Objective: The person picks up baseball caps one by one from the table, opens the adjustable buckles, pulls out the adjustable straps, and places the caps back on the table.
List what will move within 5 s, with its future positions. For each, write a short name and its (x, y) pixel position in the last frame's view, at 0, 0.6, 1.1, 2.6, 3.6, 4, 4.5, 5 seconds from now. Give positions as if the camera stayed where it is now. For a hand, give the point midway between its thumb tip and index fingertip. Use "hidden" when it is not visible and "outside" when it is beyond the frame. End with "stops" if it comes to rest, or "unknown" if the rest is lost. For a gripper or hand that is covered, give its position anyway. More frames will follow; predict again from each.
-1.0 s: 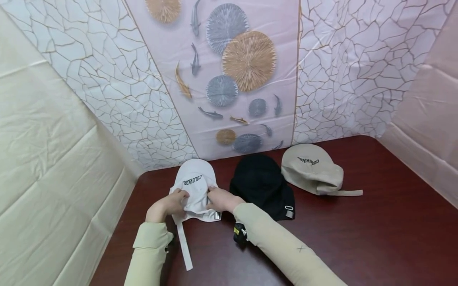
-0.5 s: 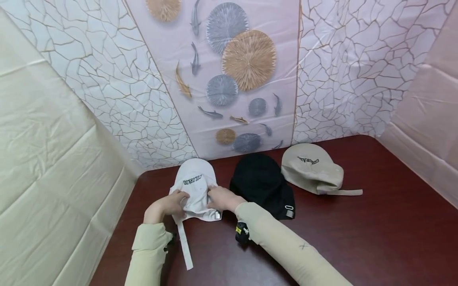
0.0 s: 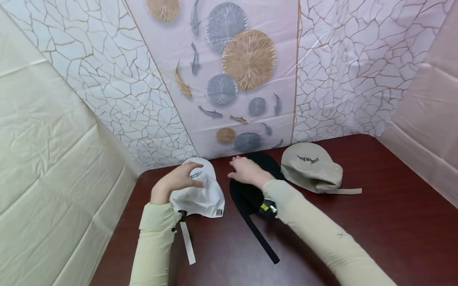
beige baseball cap: (311, 167) (311, 167) (310, 168) (316, 192) (329, 185) (335, 188) (334, 185) (331, 187)
left hand: (209, 175) (274, 150) (301, 160) (312, 215) (324, 175) (326, 171) (324, 170) (320, 174)
right hand: (235, 168) (318, 143) (320, 168) (331, 220) (344, 181) (377, 197) (394, 227) (378, 205)

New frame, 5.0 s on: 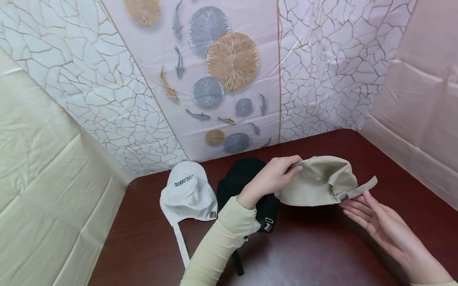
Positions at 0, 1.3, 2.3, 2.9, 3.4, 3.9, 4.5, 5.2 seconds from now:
beige baseball cap: (317, 180) (311, 176) (308, 172) (308, 171) (315, 169) (317, 168) stops
left hand: (307, 169) (300, 153) (334, 197) (329, 196) (321, 193) (328, 193) (317, 188) (314, 185)
right hand: (361, 195) (343, 182) unknown

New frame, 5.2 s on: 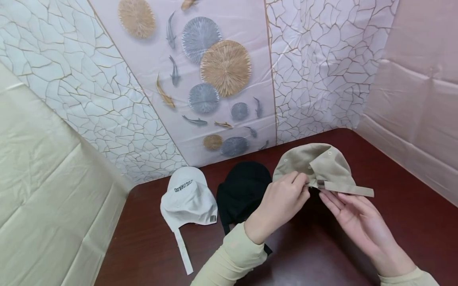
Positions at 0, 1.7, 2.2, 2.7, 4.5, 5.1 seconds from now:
left hand: (308, 184) (314, 191) (318, 194) (317, 194) (318, 193) (324, 193)

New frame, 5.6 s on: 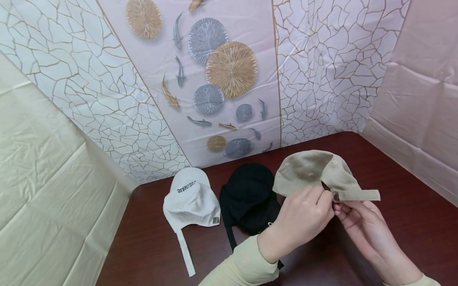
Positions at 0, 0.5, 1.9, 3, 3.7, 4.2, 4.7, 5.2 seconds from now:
beige baseball cap: (316, 173) (317, 173) (315, 171) (332, 171) (338, 196) (339, 217) stops
left hand: (330, 198) (322, 200) (323, 198) (304, 200) (302, 231) (295, 268) (293, 250) (313, 222)

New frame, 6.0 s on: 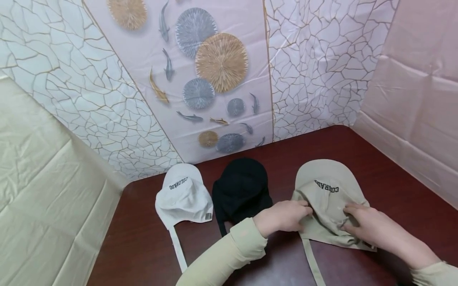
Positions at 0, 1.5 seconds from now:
beige baseball cap: (330, 203) (294, 166)
left hand: (310, 223) (287, 183)
right hand: (343, 219) (309, 176)

